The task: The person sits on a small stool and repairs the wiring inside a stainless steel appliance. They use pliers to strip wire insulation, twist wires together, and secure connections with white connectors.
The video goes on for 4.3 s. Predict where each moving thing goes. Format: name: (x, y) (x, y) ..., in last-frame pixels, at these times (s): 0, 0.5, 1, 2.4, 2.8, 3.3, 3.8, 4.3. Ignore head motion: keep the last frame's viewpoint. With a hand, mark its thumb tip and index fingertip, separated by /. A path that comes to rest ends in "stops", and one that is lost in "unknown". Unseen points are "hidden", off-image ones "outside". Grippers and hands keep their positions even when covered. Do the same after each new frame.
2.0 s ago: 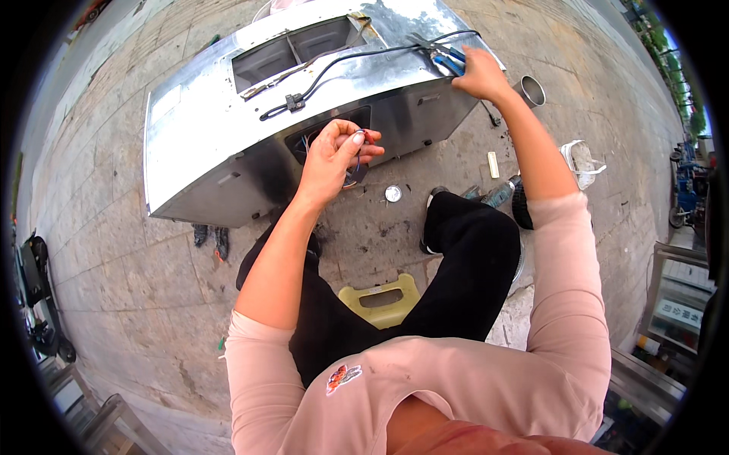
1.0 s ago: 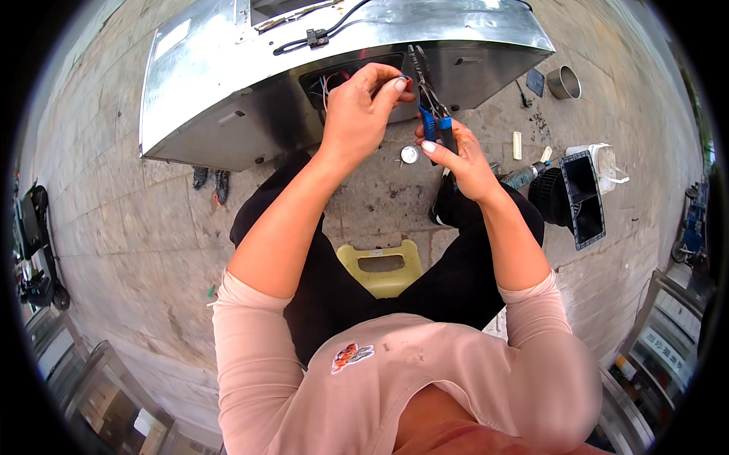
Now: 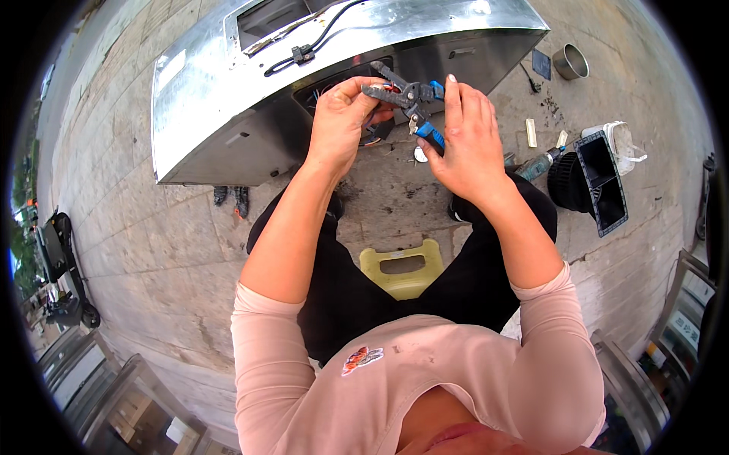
blue-handled wire stripper pliers: (417, 102) (416, 108) (412, 114) (412, 108) (414, 109) (485, 67) outside (476, 0)
right hand: (428, 138)/(453, 78) (432, 146)/(450, 87) (429, 150)/(441, 104) (431, 145)/(445, 85) (432, 144)/(441, 92) (455, 95)/(465, 85) (476, 9)/(495, 0) (397, 105)/(400, 101)

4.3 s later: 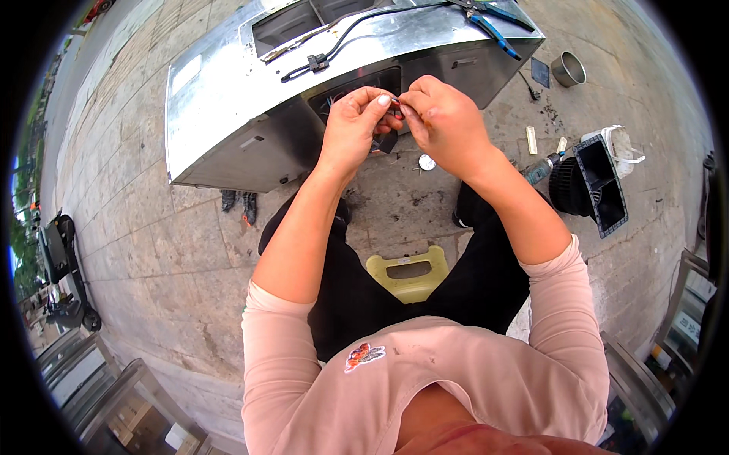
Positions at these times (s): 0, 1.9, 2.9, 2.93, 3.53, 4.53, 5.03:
red-sleeved wire bundle: (395, 108) (414, 102) (386, 110) (381, 112) (385, 118) (414, 118) (415, 109)
left hand: (388, 96)/(396, 102) (410, 113)/(400, 94) (381, 116)/(371, 119) (367, 116)/(356, 119) (363, 119)/(358, 117) (375, 160)/(372, 154) (423, 136)/(403, 113)
right hand: (406, 110)/(409, 107) (425, 99)/(425, 101) (441, 101)/(437, 106) (445, 103)/(442, 109) (482, 81)/(473, 66) (433, 84)/(426, 94) (435, 85)/(421, 97)

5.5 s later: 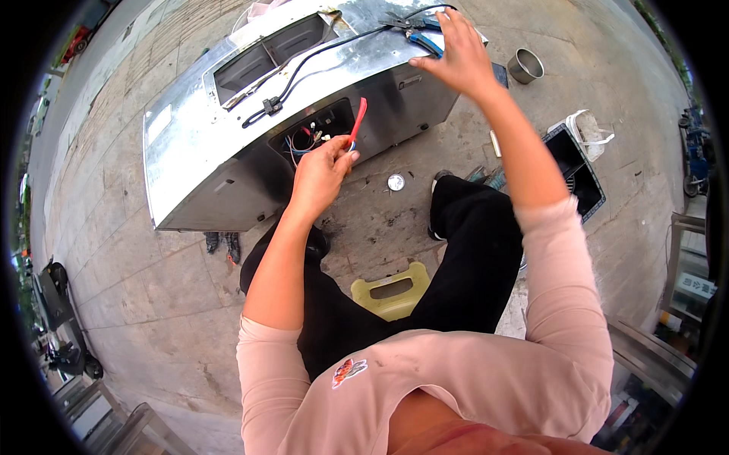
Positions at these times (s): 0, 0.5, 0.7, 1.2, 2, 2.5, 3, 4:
blue-handled wire stripper pliers: (417, 32) (420, 82) (396, 176) (359, 177) (373, 206) (402, 241) (392, 238) (428, 117)
red-sleeved wire bundle: (353, 136) (358, 131) (365, 131) (367, 133) (379, 153) (358, 142) stops
short red sleeve piece: (362, 109) (369, 100) (380, 102) (391, 112) (397, 130) (393, 180) (388, 228) (388, 228)
thin wires with white connector: (292, 148) (292, 148) (292, 148) (292, 148) (292, 148) (292, 148) (292, 148) (318, 175)
left hand: (355, 155)/(350, 144) (353, 150)/(348, 134) (352, 151)/(353, 135) (352, 146)/(349, 153) (362, 162)/(360, 161) (354, 156)/(351, 145) (386, 192)/(386, 185) (332, 192)/(328, 175)
right hand: (417, 55)/(439, 22) (439, 123)/(431, 90) (408, 201)/(404, 182) (373, 192)/(375, 163) (389, 210)/(401, 217) (419, 242)/(395, 245) (420, 242)/(386, 243) (442, 99)/(415, 101)

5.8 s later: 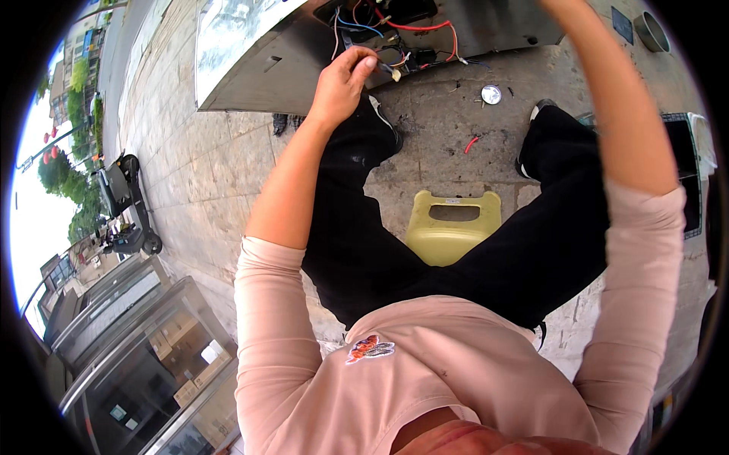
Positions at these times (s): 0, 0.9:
thin wires with white connector: (376, 61) (360, 54)
left hand: (376, 62)/(375, 60) (335, 49)/(336, 50)

